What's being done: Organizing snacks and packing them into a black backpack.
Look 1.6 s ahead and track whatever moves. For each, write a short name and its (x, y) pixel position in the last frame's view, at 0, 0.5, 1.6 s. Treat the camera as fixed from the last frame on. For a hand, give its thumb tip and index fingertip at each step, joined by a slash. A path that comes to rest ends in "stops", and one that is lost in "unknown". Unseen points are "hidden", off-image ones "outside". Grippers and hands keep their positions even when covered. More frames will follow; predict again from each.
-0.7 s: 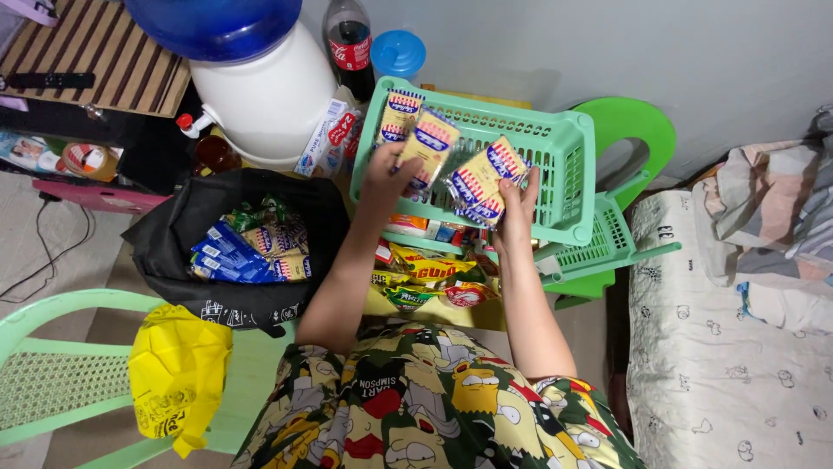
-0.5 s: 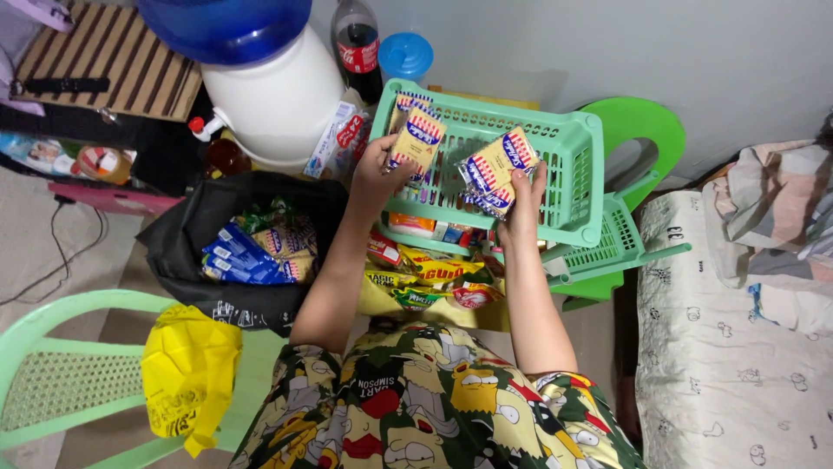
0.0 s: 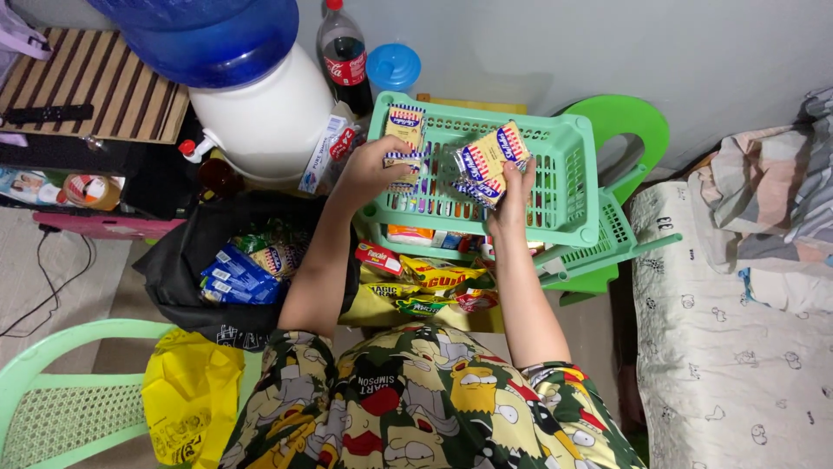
SkyFlakes cracker packet: (402, 164) (413, 168) (422, 188)
left hand: (408, 171)/(405, 154) (408, 167)/(412, 144) (428, 167)/(423, 150)

